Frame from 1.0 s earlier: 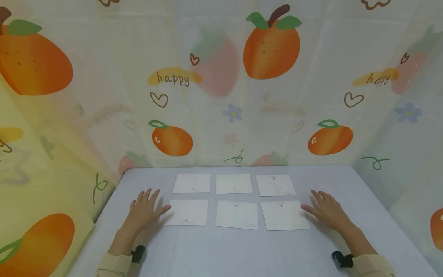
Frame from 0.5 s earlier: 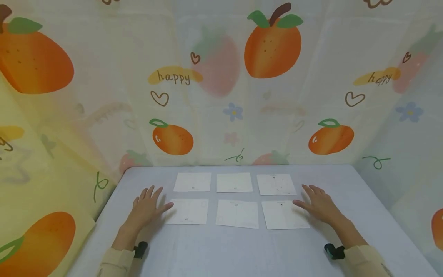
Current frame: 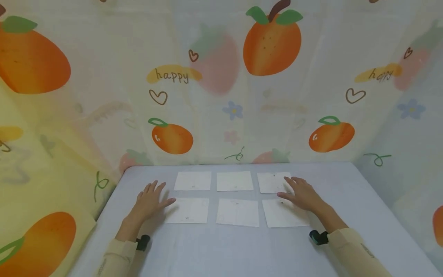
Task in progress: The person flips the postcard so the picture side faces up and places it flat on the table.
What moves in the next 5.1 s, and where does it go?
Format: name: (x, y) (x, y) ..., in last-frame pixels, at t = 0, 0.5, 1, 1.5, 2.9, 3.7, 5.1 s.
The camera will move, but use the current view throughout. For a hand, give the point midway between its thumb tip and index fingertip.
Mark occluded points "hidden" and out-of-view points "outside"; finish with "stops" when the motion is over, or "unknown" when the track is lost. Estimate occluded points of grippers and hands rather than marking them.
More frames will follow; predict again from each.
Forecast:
left hand: (166, 190) (171, 185) (176, 182) (180, 179) (185, 179) (182, 180) (174, 171)
right hand: (278, 186) (260, 180) (242, 174) (228, 173) (199, 179) (200, 180) (208, 174)

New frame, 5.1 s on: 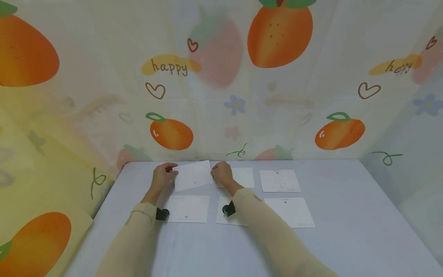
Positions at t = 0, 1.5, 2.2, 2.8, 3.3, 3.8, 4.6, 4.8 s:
left hand: (173, 168) (171, 168) (169, 173) (170, 180) (168, 177) (181, 168) (209, 171) (212, 172)
right hand: (208, 172) (208, 168) (207, 172) (207, 174) (211, 170) (228, 161) (247, 169) (248, 170)

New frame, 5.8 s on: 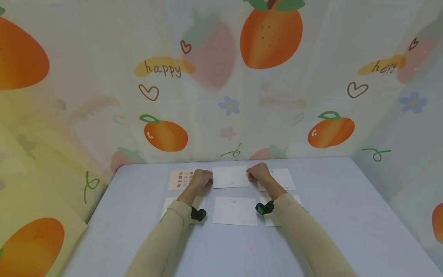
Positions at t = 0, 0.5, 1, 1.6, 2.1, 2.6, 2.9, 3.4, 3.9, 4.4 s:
white postcard with black text: (230, 177) (230, 173) (229, 169) (230, 167) (229, 169) (229, 172) (230, 174) (231, 176) stops
left hand: (209, 174) (207, 169) (206, 165) (208, 167) (207, 169) (207, 173) (208, 176) stops
right hand: (244, 171) (244, 167) (246, 161) (244, 165) (244, 167) (243, 171) (243, 172) (244, 175) stops

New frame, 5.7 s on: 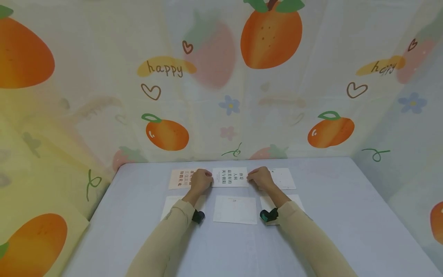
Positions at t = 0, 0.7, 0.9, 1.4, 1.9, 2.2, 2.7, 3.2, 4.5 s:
dark blue postcard: (277, 178) (277, 178) (277, 178) (277, 178) (272, 178) (273, 179) (274, 177) (275, 175) (268, 169)
left hand: (208, 177) (233, 175) (241, 177) (252, 179) (253, 179) (252, 179) (252, 177) (253, 174) (251, 172)
right hand: (244, 176) (264, 171) (272, 171) (286, 175) (286, 176) (287, 175) (288, 174) (290, 170) (282, 170)

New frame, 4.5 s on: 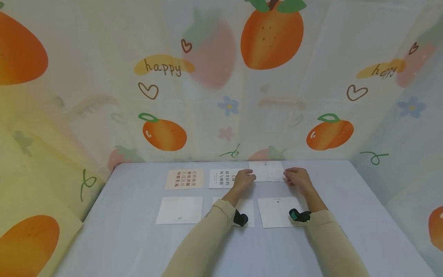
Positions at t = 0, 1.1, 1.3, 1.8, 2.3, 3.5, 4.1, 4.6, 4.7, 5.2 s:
left hand: (249, 174) (248, 173) (248, 173) (249, 170) (247, 168) (247, 170) (248, 176) (249, 176) (248, 174) (231, 180)
right hand: (280, 172) (285, 173) (285, 171) (288, 168) (287, 166) (286, 169) (286, 173) (286, 175) (285, 175) (268, 181)

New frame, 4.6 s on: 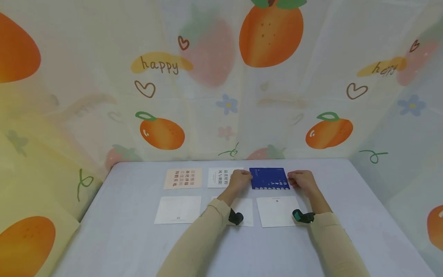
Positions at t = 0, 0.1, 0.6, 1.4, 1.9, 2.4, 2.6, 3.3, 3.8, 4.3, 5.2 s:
pale peach postcard with dark text: (178, 209) (178, 209) (178, 209) (178, 209) (178, 209) (179, 209) (179, 211) (180, 207) (179, 204) (179, 197) (181, 198)
left hand: (247, 175) (247, 174) (230, 179) (170, 191) (156, 203) (157, 205) (156, 205) (156, 201) (151, 197) (151, 193) (154, 197)
right hand: (285, 174) (284, 174) (267, 180) (213, 196) (197, 202) (194, 203) (196, 203) (198, 202) (198, 199) (199, 194) (201, 196)

